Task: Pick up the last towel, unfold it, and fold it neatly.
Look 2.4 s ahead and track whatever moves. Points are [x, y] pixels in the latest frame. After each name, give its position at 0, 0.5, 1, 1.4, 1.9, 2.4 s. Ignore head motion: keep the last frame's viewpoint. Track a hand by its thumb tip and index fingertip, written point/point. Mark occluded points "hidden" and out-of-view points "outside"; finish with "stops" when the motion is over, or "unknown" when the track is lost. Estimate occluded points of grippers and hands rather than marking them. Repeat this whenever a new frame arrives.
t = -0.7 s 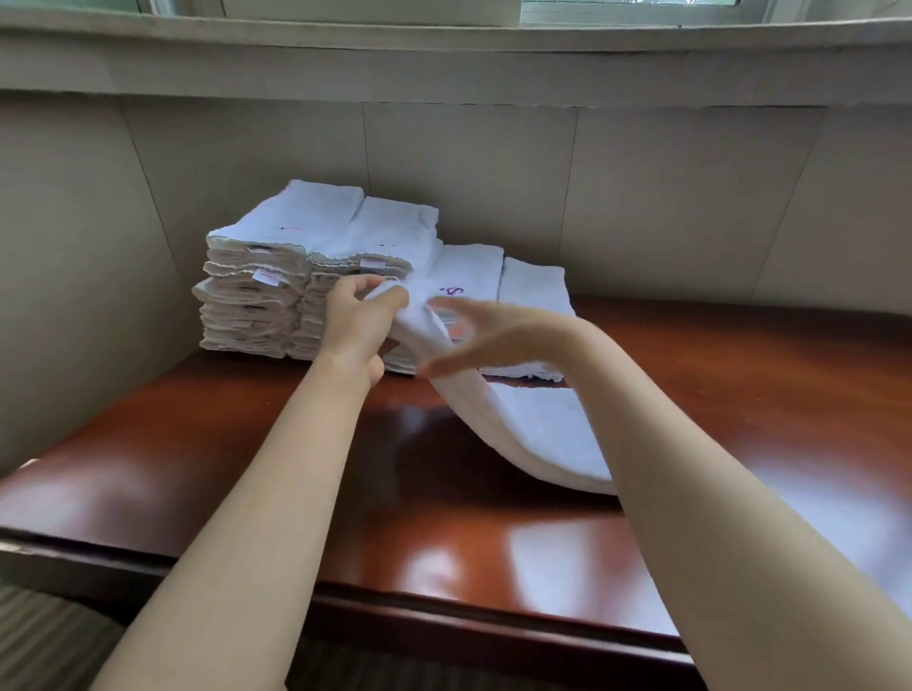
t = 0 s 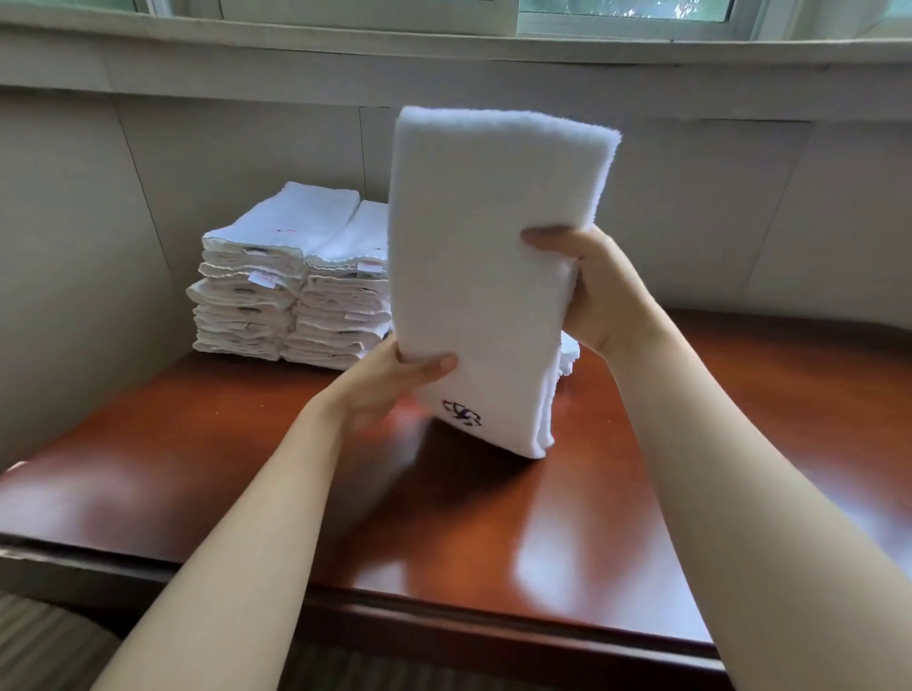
white towel with blue flower emblem: [487, 278] [511, 304] [546, 380] [570, 291] [538, 303] [537, 305]
left hand: [464, 359]/[455, 323] [469, 402]/[478, 381] [489, 436]/[495, 417] [528, 325]/[529, 322] [524, 313]/[494, 301] [509, 316]/[489, 296]
right hand: [518, 250]/[505, 220] [563, 238]/[551, 214] [611, 313]/[616, 293] [617, 236]/[623, 221] [547, 262]/[567, 279] [559, 285]/[567, 269]

